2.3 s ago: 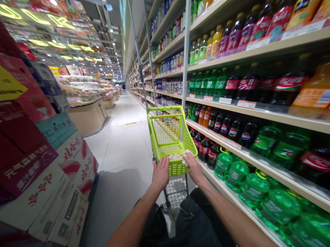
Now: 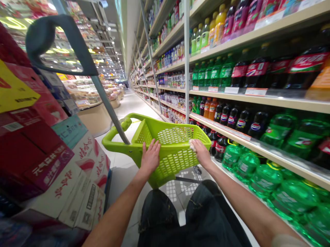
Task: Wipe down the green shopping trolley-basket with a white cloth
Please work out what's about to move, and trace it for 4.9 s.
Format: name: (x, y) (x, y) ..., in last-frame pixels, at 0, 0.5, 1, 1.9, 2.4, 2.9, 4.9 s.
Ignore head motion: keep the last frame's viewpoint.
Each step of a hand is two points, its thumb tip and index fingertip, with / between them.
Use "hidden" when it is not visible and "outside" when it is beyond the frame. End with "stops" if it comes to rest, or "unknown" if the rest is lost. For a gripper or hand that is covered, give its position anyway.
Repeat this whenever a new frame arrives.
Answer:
green shopping trolley-basket: (164, 148) (167, 147) (169, 144) (169, 143) (167, 143) stops
white cloth: (192, 145) (194, 146) (138, 145) (151, 162) (161, 159) (166, 158) (191, 148)
left hand: (157, 154)/(161, 144) (149, 151)/(150, 139) (125, 152)/(131, 138) (126, 153)/(130, 138) (144, 154)/(148, 142) (150, 154)/(153, 143) unknown
right hand: (196, 149)/(189, 142) (197, 150)/(190, 143) (141, 152)/(134, 146) (151, 166)/(146, 162) (162, 162)/(157, 158) (167, 162)/(162, 157) (197, 155)/(189, 150)

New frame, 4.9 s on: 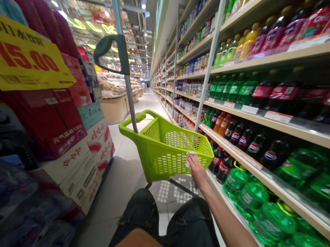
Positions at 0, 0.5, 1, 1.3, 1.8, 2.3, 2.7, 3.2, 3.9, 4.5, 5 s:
white cloth: (190, 158) (205, 167) (206, 171) (203, 165) (194, 165) (185, 167) (181, 166) (176, 168) (161, 155) (140, 152) (149, 152)
right hand: (194, 167)/(188, 159) (209, 173)/(202, 165) (211, 177)/(204, 167) (207, 174)/(200, 164) (196, 173)/(189, 164) (189, 173)/(181, 166) (185, 171)/(178, 164) (179, 171)/(171, 164) (164, 162)/(157, 156) (139, 158)/(135, 154) (150, 157)/(146, 151)

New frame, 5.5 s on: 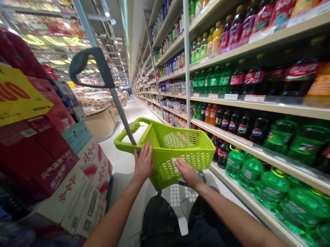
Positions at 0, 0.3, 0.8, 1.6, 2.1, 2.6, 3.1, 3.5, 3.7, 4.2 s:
green shopping trolley-basket: (168, 150) (168, 150) (169, 149) (170, 148) (169, 146) (169, 146) (167, 144) (165, 141) stops
white cloth: (176, 163) (186, 162) (190, 164) (204, 162) (209, 162) (211, 160) (202, 153) (186, 151) (183, 159) (169, 152)
left hand: (150, 159)/(152, 147) (154, 158)/(156, 146) (164, 160)/(163, 147) (176, 162)/(175, 148) (178, 162)/(178, 149) (179, 162)/(178, 148) (177, 161)/(178, 149) (171, 158)/(172, 146) (170, 159)/(171, 147) (162, 160)/(163, 146)
right hand: (181, 168)/(174, 161) (190, 167)/(183, 162) (194, 166)/(186, 161) (207, 165)/(200, 159) (214, 164)/(206, 157) (216, 163)/(209, 154) (209, 162)/(201, 153) (192, 158)/(184, 151) (189, 163)/(180, 156) (173, 154)/(165, 149)

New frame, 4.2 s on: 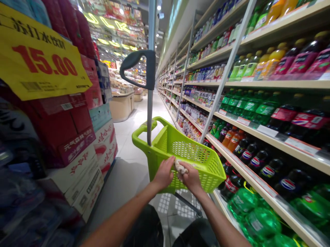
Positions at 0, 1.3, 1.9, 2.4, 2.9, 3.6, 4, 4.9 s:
white cloth: (180, 168) (182, 162) (182, 155) (175, 161) (188, 161) (221, 173) (203, 167) (185, 162)
left hand: (171, 173)/(176, 159) (158, 159)/(162, 149) (176, 158)/(175, 152) (179, 162)/(180, 159) (173, 159)/(175, 152) (174, 166)/(177, 157) (175, 167)/(179, 157) (178, 170)/(182, 159)
right hand: (184, 173)/(177, 164) (186, 164)/(181, 157) (186, 154)/(184, 146) (178, 173)/(175, 156) (194, 170)/(188, 159) (221, 179)/(216, 171) (209, 176)/(202, 167) (191, 171)/(184, 162)

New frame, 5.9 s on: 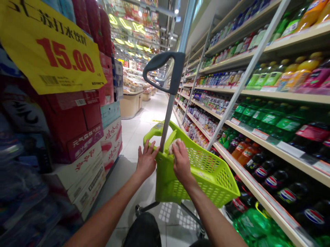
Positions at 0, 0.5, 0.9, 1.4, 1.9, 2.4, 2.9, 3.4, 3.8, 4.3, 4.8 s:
green shopping trolley-basket: (190, 167) (190, 167) (193, 168) (194, 168) (193, 170) (194, 165) (193, 161) (194, 162) (194, 162) (194, 164) (195, 166)
white cloth: (174, 145) (164, 136) (165, 132) (164, 141) (166, 157) (180, 164) (191, 169) (216, 182) (227, 188) (230, 193) (215, 191)
left hand: (152, 159)/(160, 148) (150, 159)/(159, 147) (150, 160)/(159, 147) (150, 160)/(159, 147) (153, 160)/(160, 148) (173, 173)/(177, 160) (183, 179)/(186, 167) (188, 184)/(191, 169) (194, 188)/(197, 175) (194, 196)/(199, 183) (193, 199)/(200, 187)
right hand: (177, 154)/(171, 143) (164, 146)/(155, 141) (161, 144)/(154, 139) (162, 151)/(156, 144) (171, 164)/(166, 153) (186, 173)/(180, 163) (195, 180)/(190, 169) (218, 189)/(213, 179) (228, 197)/(225, 185) (229, 207)/(225, 191) (218, 207)/(211, 192)

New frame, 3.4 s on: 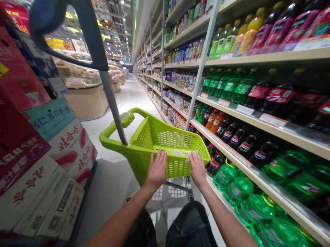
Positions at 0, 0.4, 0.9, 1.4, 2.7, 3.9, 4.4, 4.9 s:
green shopping trolley-basket: (160, 148) (161, 148) (161, 150) (162, 152) (152, 157) stops
white cloth: (191, 156) (201, 158) (203, 162) (191, 165) (162, 162) (133, 160) (114, 154) (125, 150)
left hand: (165, 168)/(166, 153) (171, 170)/(173, 156) (173, 176)/(177, 163) (172, 179)/(177, 166) (149, 182)/(153, 166) (125, 179)/(125, 162) (111, 181)/(108, 164) (120, 174)/(115, 156)
right hand: (193, 163)/(188, 155) (202, 166)/(199, 157) (204, 173)/(199, 162) (195, 176)/(188, 166) (165, 174)/(158, 167) (134, 172)/(126, 165) (117, 170)/(106, 165) (128, 164)/(117, 159)

